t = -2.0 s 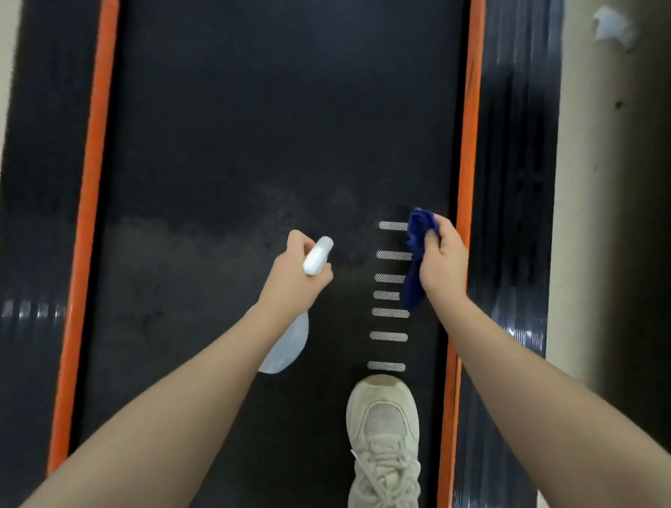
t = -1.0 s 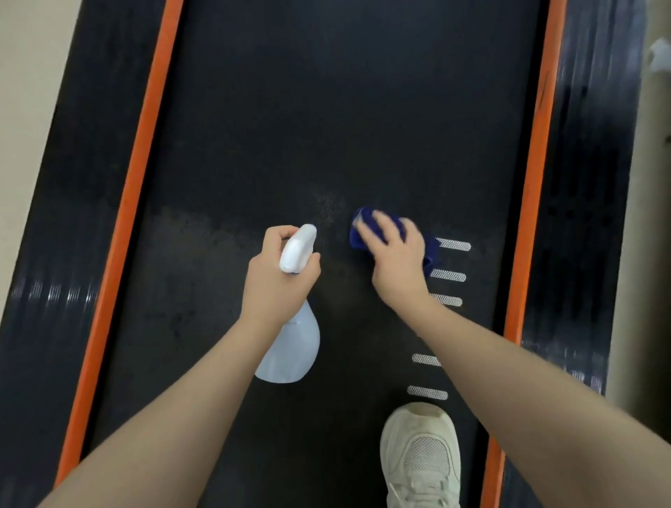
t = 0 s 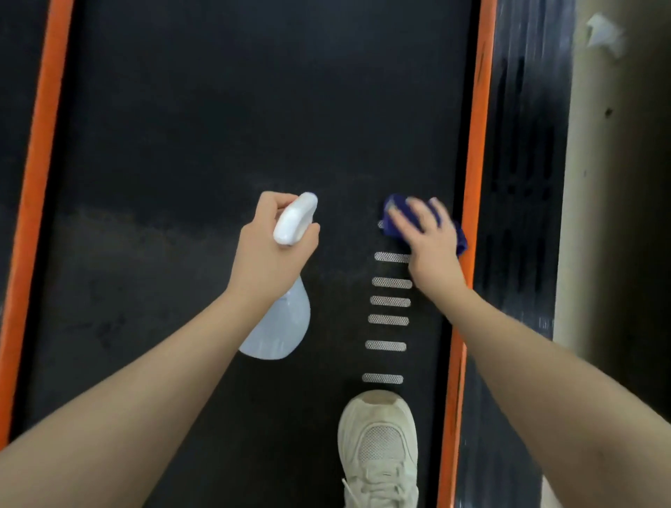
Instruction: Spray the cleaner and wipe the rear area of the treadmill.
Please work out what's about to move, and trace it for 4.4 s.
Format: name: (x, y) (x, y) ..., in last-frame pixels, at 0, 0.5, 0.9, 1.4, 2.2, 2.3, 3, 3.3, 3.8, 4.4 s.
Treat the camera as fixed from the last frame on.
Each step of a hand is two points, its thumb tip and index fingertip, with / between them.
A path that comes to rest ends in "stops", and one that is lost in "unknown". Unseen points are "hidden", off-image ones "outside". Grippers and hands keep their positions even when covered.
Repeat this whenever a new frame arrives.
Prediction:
white translucent spray bottle: (287, 293) (300, 303) (250, 300) (207, 315) (152, 329) (152, 327) (102, 358) (98, 379) outside outside
dark blue cloth: (421, 224) (408, 219) (344, 219) (287, 224) (250, 240) (259, 168) (219, 241) (209, 245) (137, 258) (106, 231)
left hand: (313, 224)/(299, 204) (333, 234)/(321, 213) (252, 230)/(229, 216) (219, 248)/(189, 217) (150, 258)/(113, 220) (147, 258)/(113, 221) (76, 290)/(32, 280) (135, 306)/(100, 273) outside outside
right hand: (424, 242)/(396, 208) (394, 241)/(387, 197) (336, 239)/(317, 192) (284, 241)/(245, 220) (254, 251)/(215, 246) (261, 184)/(225, 156) (222, 258)/(176, 229) (216, 258)/(177, 223) (143, 267)/(91, 238) (102, 255)/(74, 224)

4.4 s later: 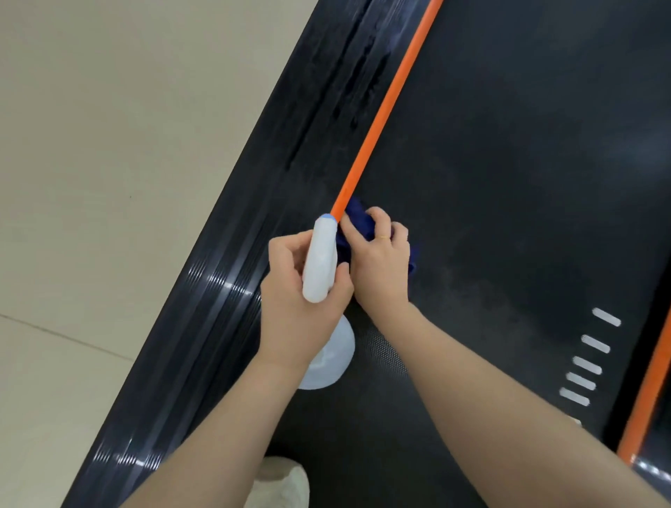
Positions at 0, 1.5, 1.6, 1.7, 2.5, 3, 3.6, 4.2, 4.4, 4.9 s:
white translucent spray bottle: (327, 323) (339, 313) (339, 312) (341, 309) (360, 318) (353, 314) (356, 327) (354, 331) (365, 337) (414, 421)
dark blue cloth: (369, 233) (391, 205) (377, 251) (375, 243) (429, 251) (410, 231) (387, 238) (425, 286) (389, 328) (591, 459)
left hand: (349, 266)/(324, 239) (355, 252)/(343, 226) (359, 251)/(342, 223) (359, 250)/(341, 223) (380, 270)/(378, 237) (371, 259)/(358, 229) (377, 277)/(361, 243) (383, 275)/(377, 249) (410, 276)/(403, 252) (489, 388)/(484, 367)
right hand: (349, 251)/(343, 216) (386, 221)/(371, 179) (373, 269)/(350, 237) (381, 259)/(353, 232) (432, 268)/(409, 233) (403, 242)/(394, 201) (379, 248)/(367, 206) (413, 306)/(420, 266) (386, 342)/(372, 294) (610, 434)/(593, 395)

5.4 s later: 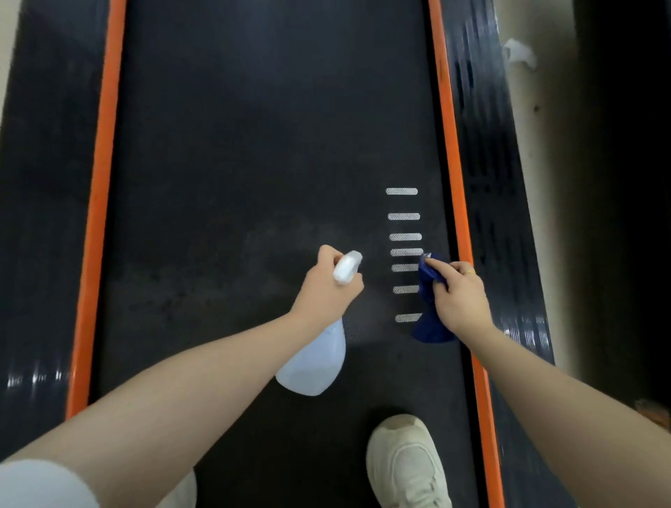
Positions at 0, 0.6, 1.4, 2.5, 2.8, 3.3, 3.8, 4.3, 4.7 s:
white translucent spray bottle: (323, 335) (226, 320) (225, 329) (323, 303) (327, 304) (329, 300) (317, 302) (238, 325) (217, 337)
dark blue cloth: (433, 300) (284, 274) (271, 252) (390, 253) (417, 263) (429, 220) (381, 233) (304, 274) (308, 276)
left hand: (358, 272)/(343, 262) (229, 253)/(208, 246) (229, 269)/(210, 257) (338, 246)/(328, 233) (343, 249)/(335, 237) (350, 251)/(342, 236) (327, 251)/(320, 235) (228, 274)/(212, 265) (203, 283)/(182, 273)
right hand: (439, 277)/(426, 256) (278, 281)/(246, 257) (279, 262)/(242, 250) (399, 273)/(368, 249) (422, 284)/(394, 254) (432, 238)/(414, 210) (381, 247)/(360, 218) (311, 291)/(273, 268) (313, 287)/(280, 277)

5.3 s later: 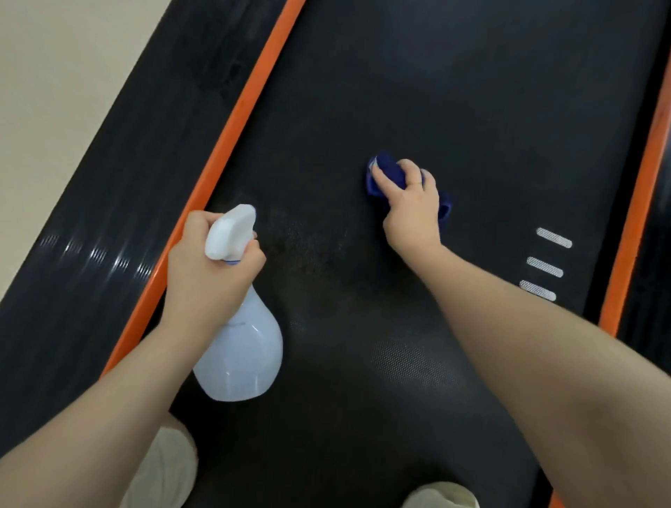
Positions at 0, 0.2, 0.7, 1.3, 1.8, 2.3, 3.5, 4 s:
white translucent spray bottle: (239, 313) (238, 310) (189, 314) (188, 313) (206, 320) (245, 390) (197, 370) (138, 333)
dark blue cloth: (402, 189) (350, 253) (270, 222) (276, 225) (292, 233) (362, 270) (238, 245) (263, 214)
left hand: (254, 240)/(236, 224) (251, 235)/(231, 225) (180, 234)/(152, 227) (183, 238)/(156, 227) (200, 242)/(177, 235) (227, 304)/(203, 304) (177, 283)/(149, 285) (143, 258)/(107, 242)
right hand: (397, 206)/(377, 163) (350, 273)/(318, 247) (262, 235)/(234, 216) (268, 242)/(241, 205) (281, 241)/(245, 214) (368, 260)/(332, 230) (226, 253)/(187, 231) (251, 224)/(224, 186)

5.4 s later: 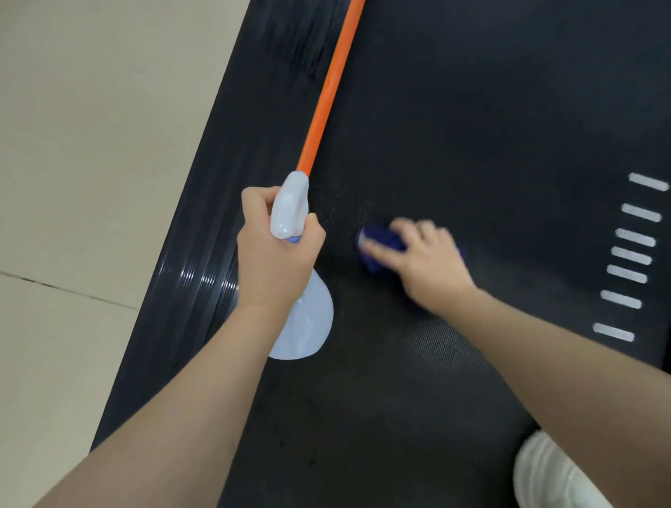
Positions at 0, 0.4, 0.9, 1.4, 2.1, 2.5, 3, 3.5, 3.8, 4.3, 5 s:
white translucent spray bottle: (298, 285) (302, 284) (294, 286) (322, 296) (478, 429) (538, 434) (466, 332) (456, 323) (441, 318) (442, 324) (470, 358)
dark blue cloth: (404, 251) (407, 264) (365, 220) (386, 272) (617, 420) (650, 421) (464, 309) (479, 292) (470, 303) (484, 303) (557, 345)
left hand: (314, 214)/(287, 192) (316, 211)/(290, 194) (299, 218)/(278, 206) (334, 232)/(313, 213) (535, 360)/(513, 343) (582, 356)/(562, 346) (495, 266)/(490, 253) (491, 252)/(481, 246) (477, 245)/(459, 235) (491, 257)/(475, 244) (537, 305)/(514, 297)
right hand: (405, 258)/(370, 233) (400, 276)/(375, 242) (361, 232)/(336, 194) (384, 281)/(357, 239) (637, 390)/(608, 341) outside/(662, 354) (437, 296)/(430, 251) (467, 291)/(451, 250) (442, 299)/(422, 260) (492, 311)/(462, 277) (564, 363)/(521, 333)

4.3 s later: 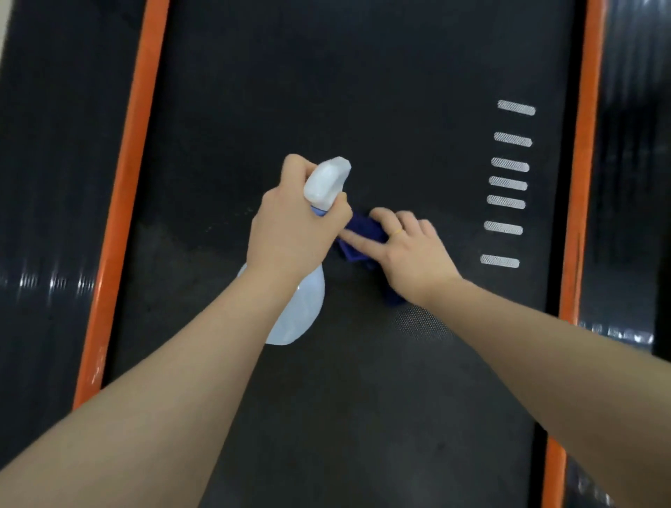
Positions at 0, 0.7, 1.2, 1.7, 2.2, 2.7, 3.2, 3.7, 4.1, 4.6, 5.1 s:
white translucent spray bottle: (302, 272) (344, 305) (439, 294) (409, 313) (354, 358) (283, 381) (185, 445) (164, 477) (112, 441) (77, 472) (90, 465)
dark blue cloth: (375, 249) (452, 280) (538, 206) (502, 248) (416, 312) (410, 319) (337, 358) (299, 314) (250, 269) (202, 288) (209, 295)
left hand: (341, 191)/(321, 179) (408, 238)/(385, 234) (487, 224)/(470, 219) (443, 241)/(427, 232) (385, 277)/(368, 272) (292, 300)/(270, 295) (201, 380)/(192, 365) (157, 402)/(137, 418) (77, 371)/(48, 359) (51, 417)/(31, 385) (74, 389)/(40, 401)
right hand: (384, 257)/(350, 227) (461, 297)/(418, 274) (538, 227)/(523, 190) (497, 271)/(476, 230) (407, 320)/(375, 289) (394, 321)/(370, 282) (329, 349)/(305, 315) (304, 321)/(296, 285) (225, 268)/(195, 239) (190, 301)/(157, 291) (192, 303)/(164, 295)

